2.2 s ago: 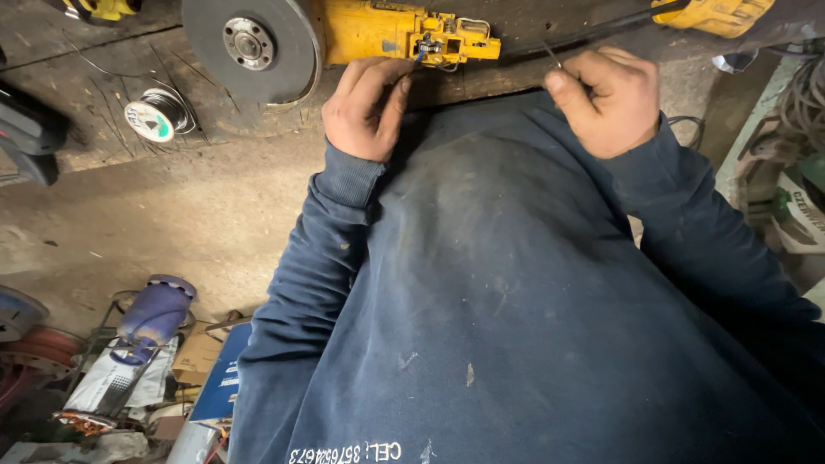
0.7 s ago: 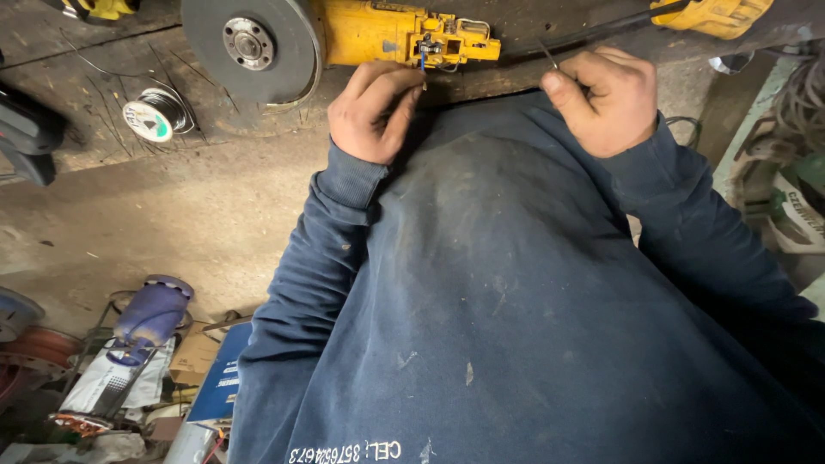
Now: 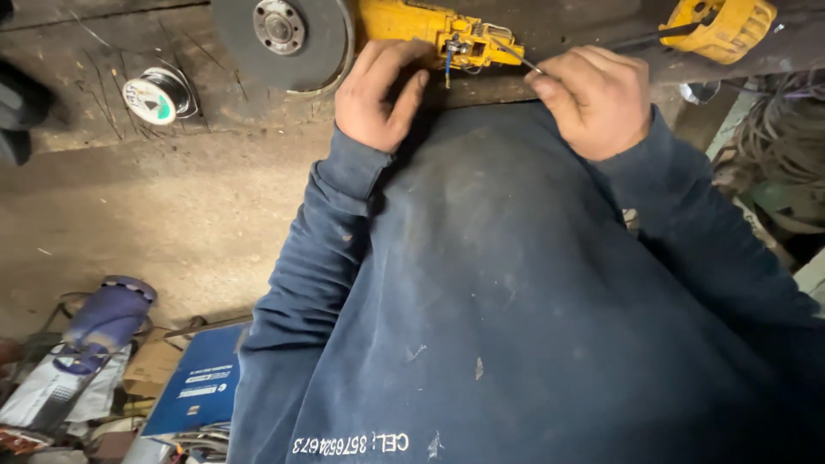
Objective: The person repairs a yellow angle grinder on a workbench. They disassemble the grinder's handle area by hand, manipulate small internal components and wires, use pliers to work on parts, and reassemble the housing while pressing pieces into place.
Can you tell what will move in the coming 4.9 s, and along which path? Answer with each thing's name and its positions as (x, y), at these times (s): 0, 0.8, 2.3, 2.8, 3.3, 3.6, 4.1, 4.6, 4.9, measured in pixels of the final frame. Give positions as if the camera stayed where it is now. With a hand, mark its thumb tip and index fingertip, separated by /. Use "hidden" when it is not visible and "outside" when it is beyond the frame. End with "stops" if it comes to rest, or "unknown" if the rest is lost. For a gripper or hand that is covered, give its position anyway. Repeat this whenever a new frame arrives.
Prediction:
yellow angle grinder: (374, 22) (369, 25) (357, 19) (356, 20) (400, 33) (400, 33) (400, 33) outside outside
small thin screwdriver: (531, 66) (482, 55) hidden (437, 43) (576, 51) (560, 55) (549, 31) (572, 97) (535, 115)
small brush holder with blue wire: (452, 49) (452, 49) hidden (440, 58) (474, 57) stops
left hand: (420, 75)/(423, 50) (413, 79)/(414, 45) (434, 61)/(434, 40) (425, 63)/(433, 32) (421, 125)/(435, 102) (454, 99)/(453, 75) (421, 89)/(420, 33) outside outside
right hand: (542, 80)/(547, 80) (495, 73)/(512, 69) (417, 75)/(472, 53) (447, 64)/(483, 50) (594, 48)/(602, 51) (577, 52)/(583, 60) (566, 39)/(565, 46) (590, 103)/(588, 101) (546, 119)/(544, 123)

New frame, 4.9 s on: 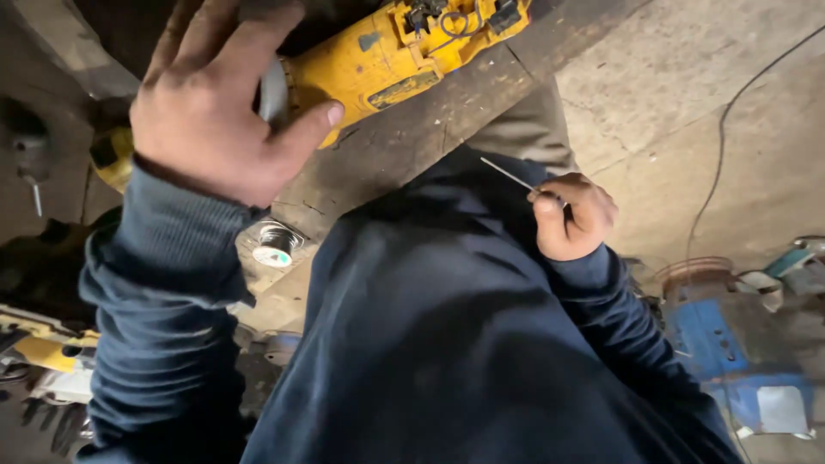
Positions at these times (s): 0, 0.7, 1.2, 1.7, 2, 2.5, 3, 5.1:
yellow angle grinder: (313, 80) (368, 89) (322, 59) (328, 80) (348, 128) (293, 173) (284, 185) (302, 157)
small thin screwdriver: (526, 186) (542, 167) (553, 162) (560, 164) (536, 169) (388, 185) hidden hidden
left hand: (317, 108)/(282, 26) (343, 94)/(309, 11) (285, 56)/outside (299, 93)/(263, 13) (362, 157)/(323, 109) (317, 184)/(282, 156) (335, 181)/(317, 155) (362, 147)/(348, 137)
right hand: (539, 190)/(545, 187) (558, 171)/(561, 171) (566, 169)/(566, 169) (566, 173)/(575, 168) (543, 179)/(557, 168) (403, 191)/(408, 183) (345, 179)/(343, 166) (350, 177)/(347, 159)

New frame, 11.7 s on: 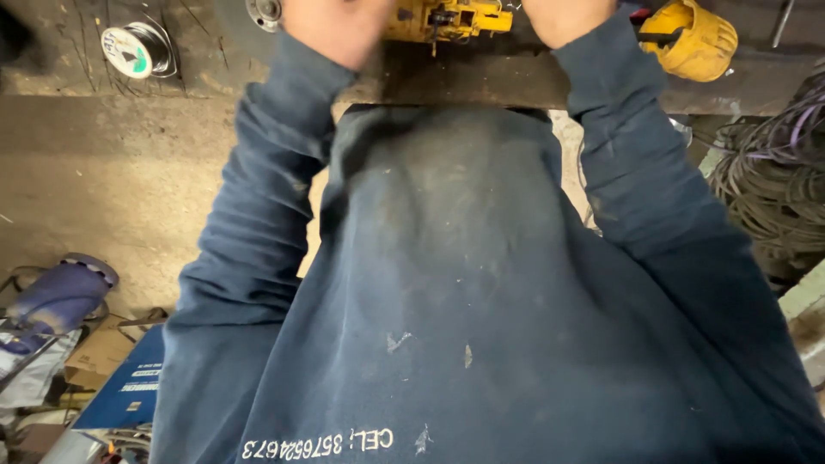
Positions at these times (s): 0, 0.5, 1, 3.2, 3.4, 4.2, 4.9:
yellow angle grinder: (380, 18) (380, 18) (380, 18) (492, 39) outside (541, 11) (502, 44)
red and blue handled pliers: (641, 23) hidden hidden hidden hidden (713, 20) (657, 44)

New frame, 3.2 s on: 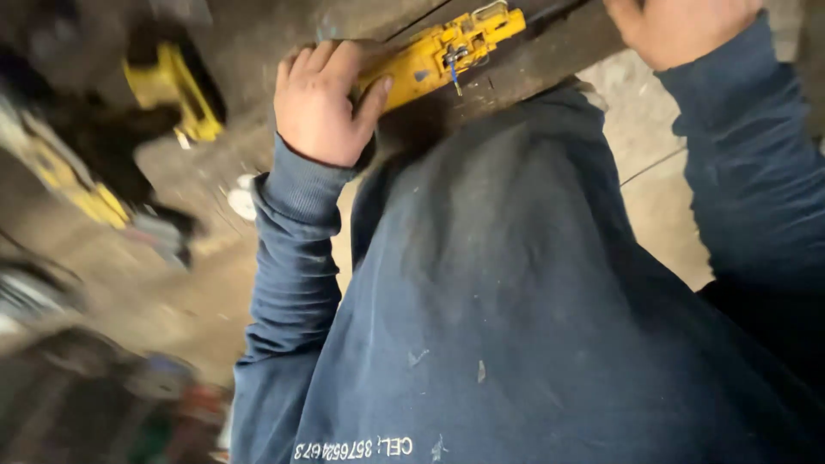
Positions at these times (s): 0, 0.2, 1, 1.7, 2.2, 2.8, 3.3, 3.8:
yellow angle grinder: (384, 80) (364, 33) (401, 42) (391, 82) (391, 89) (388, 96) (378, 101) (368, 102)
red and blue handled pliers: hidden hidden outside outside outside (538, 21) (505, 40) (508, 20)
small brush holder with blue wire: (452, 59) (452, 59) (452, 59) (452, 59) (452, 59) (448, 68) (421, 85) (423, 74)
left hand: (384, 82)/(364, 60) (391, 81)/(383, 59) (410, 81)/(400, 45) (405, 97)/(389, 58) (405, 88)/(389, 65) (404, 88)/(388, 70) (403, 82)/(388, 67) (400, 82)/(384, 66)

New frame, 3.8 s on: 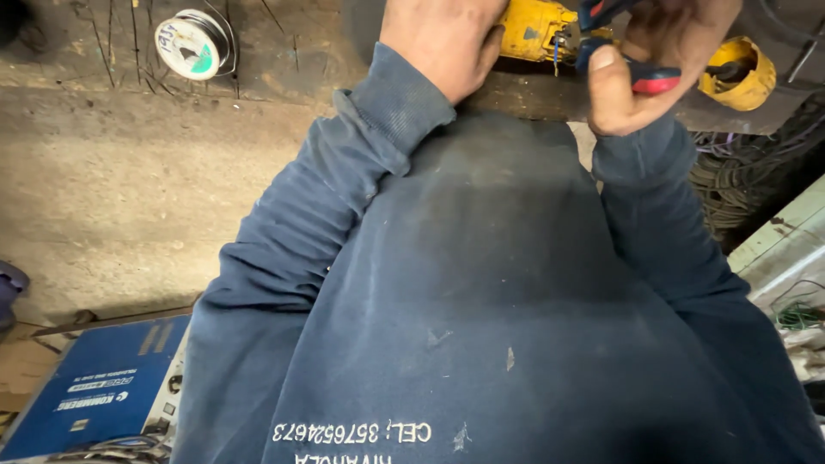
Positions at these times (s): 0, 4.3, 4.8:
yellow angle grinder: (507, 27) outside outside
red and blue handled pliers: (612, 45) hidden outside
small brush holder with blue wire: (559, 39) (506, 30) (541, 78)
left hand: (497, 33)/(495, 6) (494, 42)/(493, 9) (528, 92)/(528, 61)

